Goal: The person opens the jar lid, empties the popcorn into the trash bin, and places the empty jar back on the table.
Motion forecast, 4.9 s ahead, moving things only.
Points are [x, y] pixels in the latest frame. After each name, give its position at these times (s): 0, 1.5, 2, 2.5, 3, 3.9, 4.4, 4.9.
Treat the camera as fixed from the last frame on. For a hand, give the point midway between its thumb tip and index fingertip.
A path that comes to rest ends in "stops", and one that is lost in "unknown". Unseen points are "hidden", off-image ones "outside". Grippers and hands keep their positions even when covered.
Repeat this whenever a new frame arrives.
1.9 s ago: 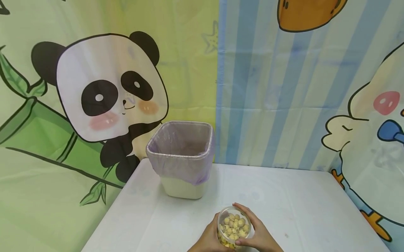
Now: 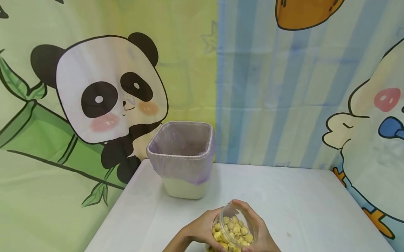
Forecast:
clear round jar lid: [239, 225] [233, 227] [234, 227] [234, 236] [239, 225] [232, 223] [232, 229] [252, 215]
yellow popcorn: [230, 234] [226, 233] [228, 232] [226, 241] [231, 229] [227, 228] [225, 238] [224, 235]
left hand: [231, 232] [222, 232] [225, 230] [223, 240] [228, 229] [224, 228] [221, 238] [221, 234]
right hand: [239, 220] [238, 220] [235, 222] [236, 226] [237, 223] [234, 222] [235, 227] [253, 215]

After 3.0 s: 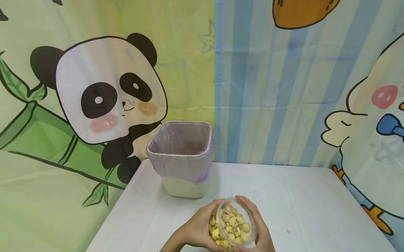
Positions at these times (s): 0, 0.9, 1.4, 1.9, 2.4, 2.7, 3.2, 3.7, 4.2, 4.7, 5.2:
clear plastic jar: [230, 225] [227, 225] [226, 234] [223, 231] [222, 228] [221, 228] [221, 227] [221, 227] [215, 227] stops
clear round jar lid: [236, 221] [229, 219] [229, 225] [248, 211] [290, 206] [301, 218] [306, 227] stops
yellow popcorn: [230, 227] [226, 226] [225, 236] [223, 233] [221, 231] [221, 230] [220, 229] [220, 229] [214, 230] stops
left hand: [227, 226] [223, 225] [221, 236] [220, 231] [218, 229] [217, 228] [216, 227] [216, 227] [211, 228] [208, 229] [207, 228]
right hand: [236, 221] [233, 219] [234, 224] [252, 212] [291, 205] [305, 216] [309, 228] unknown

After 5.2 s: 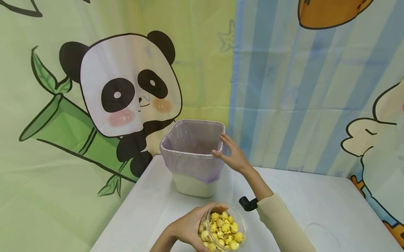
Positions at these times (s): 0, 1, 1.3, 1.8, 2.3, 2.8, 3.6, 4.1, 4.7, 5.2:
clear plastic jar: [223, 229] [161, 146] [160, 125] [167, 122] [174, 124] [175, 123] [177, 121] [178, 121] [181, 118] [182, 115]
yellow popcorn: [222, 231] [160, 147] [160, 125] [170, 123] [179, 125] [181, 127] [180, 125] [184, 129] [184, 127] [181, 126]
left hand: [218, 228] [159, 145] [158, 123] [167, 122] [175, 123] [176, 122] [178, 122] [179, 119] [184, 115] [185, 114]

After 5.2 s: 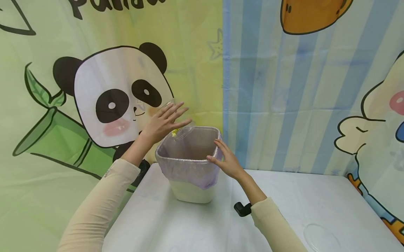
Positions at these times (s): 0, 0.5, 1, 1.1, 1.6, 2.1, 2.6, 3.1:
clear plastic jar: [175, 121] [178, 124] [179, 134] [181, 134] [177, 132] [209, 216] [237, 251] outside
left hand: [178, 121] [180, 124] [176, 132] [177, 132] [174, 128] [206, 216] outside outside

